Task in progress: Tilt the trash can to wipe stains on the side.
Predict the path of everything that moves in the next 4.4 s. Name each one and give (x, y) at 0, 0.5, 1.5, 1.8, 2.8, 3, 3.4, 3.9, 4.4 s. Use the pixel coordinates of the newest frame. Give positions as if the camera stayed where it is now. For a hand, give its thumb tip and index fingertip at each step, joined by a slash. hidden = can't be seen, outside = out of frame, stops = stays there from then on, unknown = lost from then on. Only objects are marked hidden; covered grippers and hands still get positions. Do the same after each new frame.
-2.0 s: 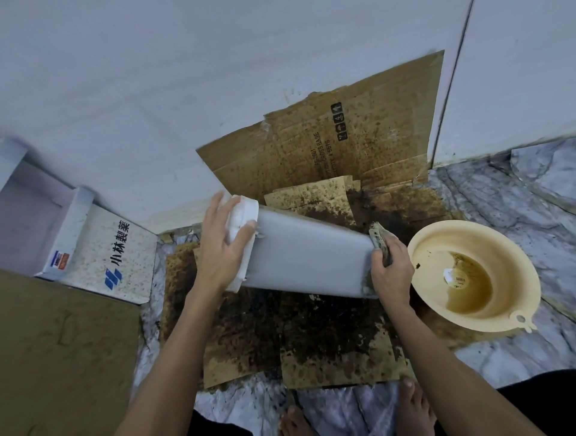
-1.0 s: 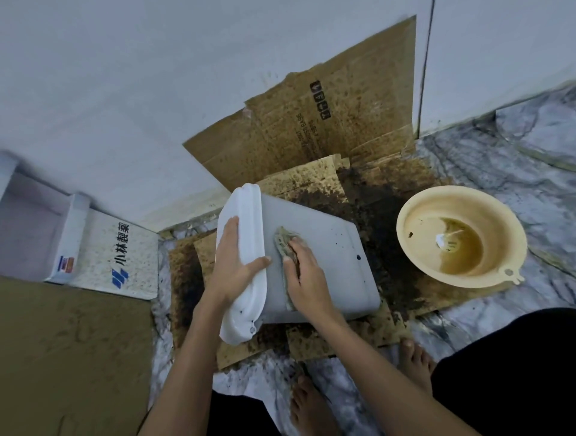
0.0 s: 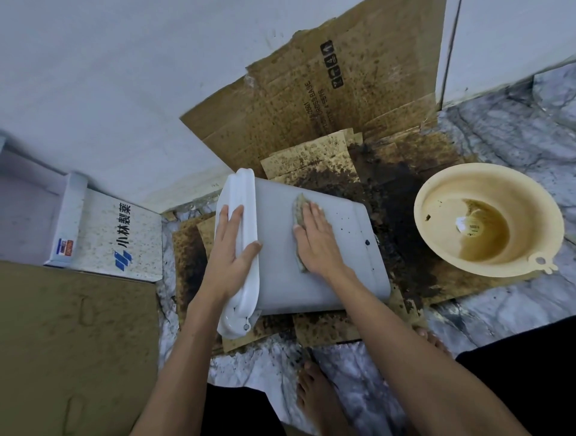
grey-green rag: (301, 220) (309, 226) (304, 221) (346, 207) (360, 234) (320, 219) (361, 266) (346, 262) (291, 225)
right hand: (298, 224)/(308, 203) (308, 231)/(317, 209) (308, 240)/(309, 215) (346, 211)/(350, 196) (360, 242)/(365, 224) (322, 230)/(324, 210) (362, 272)/(369, 251) (344, 269)/(352, 247) (290, 239)/(298, 215)

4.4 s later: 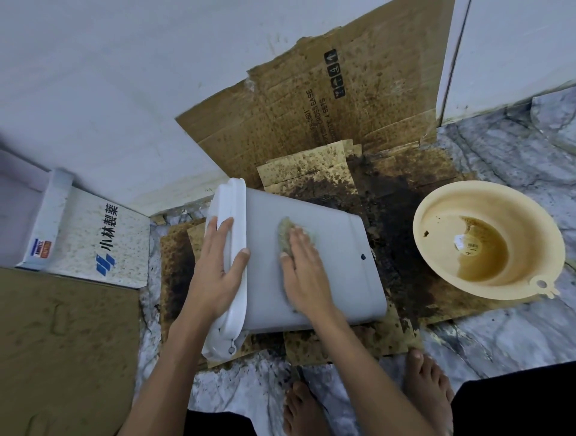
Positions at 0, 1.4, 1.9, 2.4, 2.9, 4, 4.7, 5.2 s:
grey pedal trash can with white lid: (288, 266) (281, 267) (280, 234) (291, 253) (289, 265) (293, 267) (288, 268) (288, 268)
grey-green rag: (287, 236) (342, 216) (367, 194) (366, 209) (338, 219) (264, 195) (271, 234) (301, 216)
left hand: (247, 248)/(232, 217) (233, 203)/(213, 186) (249, 188)/(212, 161) (264, 200)/(234, 174) (250, 206)/(220, 189) (238, 219)/(223, 178) (228, 230)/(216, 188) (222, 238)/(213, 194)
right hand: (285, 251)/(294, 225) (341, 208)/(340, 205) (367, 199)/(373, 180) (365, 221)/(374, 199) (340, 227)/(343, 201) (268, 192)/(267, 175) (277, 246)/(272, 214) (304, 229)/(303, 203)

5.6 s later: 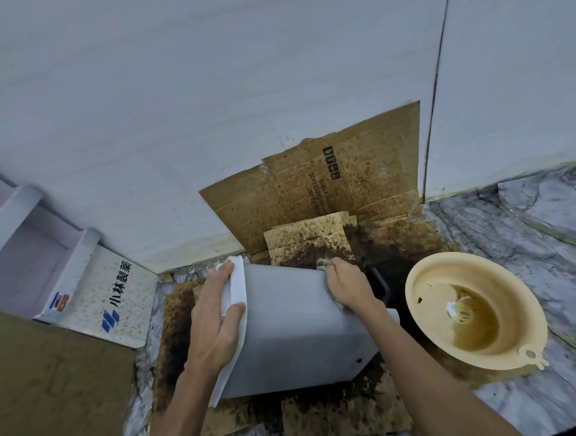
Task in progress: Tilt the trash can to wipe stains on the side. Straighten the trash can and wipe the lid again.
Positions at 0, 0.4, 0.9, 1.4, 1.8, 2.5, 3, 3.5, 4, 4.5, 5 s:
grey pedal trash can with white lid: (292, 328) (286, 330) (287, 320) (285, 327) (281, 332) (313, 303) (310, 270) (309, 289) (305, 297) stops
grey-green rag: (326, 270) (332, 283) (308, 290) (299, 287) (304, 300) (348, 312) (342, 311) (358, 344) (369, 282) (344, 280) (332, 292)
left hand: (238, 303)/(233, 262) (236, 300)/(217, 263) (246, 287)/(238, 249) (260, 272)/(252, 244) (250, 288)/(221, 291) (311, 292)/(280, 254) (311, 295)/(299, 247) (309, 335)/(302, 280) (317, 340)/(277, 281) (318, 340)/(260, 281) (326, 339)/(276, 283)
right hand: (331, 265)/(331, 276) (334, 288)/(332, 270) (297, 253)/(299, 270) (254, 244)/(256, 234) (253, 257)/(250, 244) (329, 256)/(328, 228) (343, 283)/(359, 254) (367, 315)/(366, 284) (382, 273)/(378, 232) (364, 269)/(348, 228) (331, 313)/(330, 279)

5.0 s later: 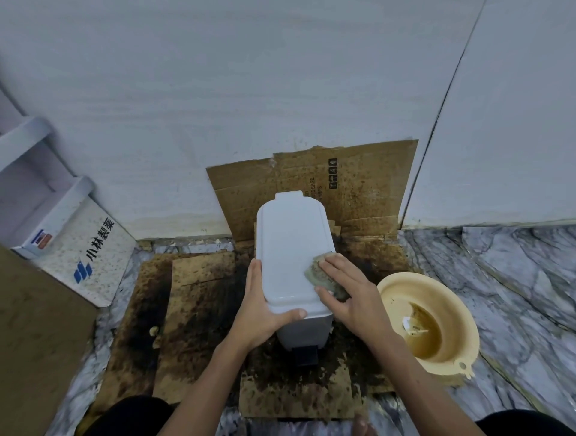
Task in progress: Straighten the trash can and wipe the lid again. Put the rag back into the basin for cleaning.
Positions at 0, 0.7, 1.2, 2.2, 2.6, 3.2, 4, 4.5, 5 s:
grey-green rag: (322, 274) (302, 293) (303, 287) (355, 385) (385, 386) (435, 349) (467, 338) (426, 355) (413, 357)
left hand: (310, 311)/(274, 258) (311, 314)/(271, 258) (303, 321)/(261, 259) (353, 372)/(356, 354) (377, 369)/(384, 346) (420, 331)/(427, 304) (442, 332)/(467, 307) (410, 355)/(414, 332) (400, 362)/(401, 338)
right hand: (319, 291)/(322, 264) (310, 316)/(298, 294) (311, 308)/(302, 282) (361, 364)/(349, 340) (387, 395)/(382, 364) (464, 376)/(464, 344) (480, 348)/(487, 328) (439, 364)/(441, 348) (422, 374)/(429, 355)

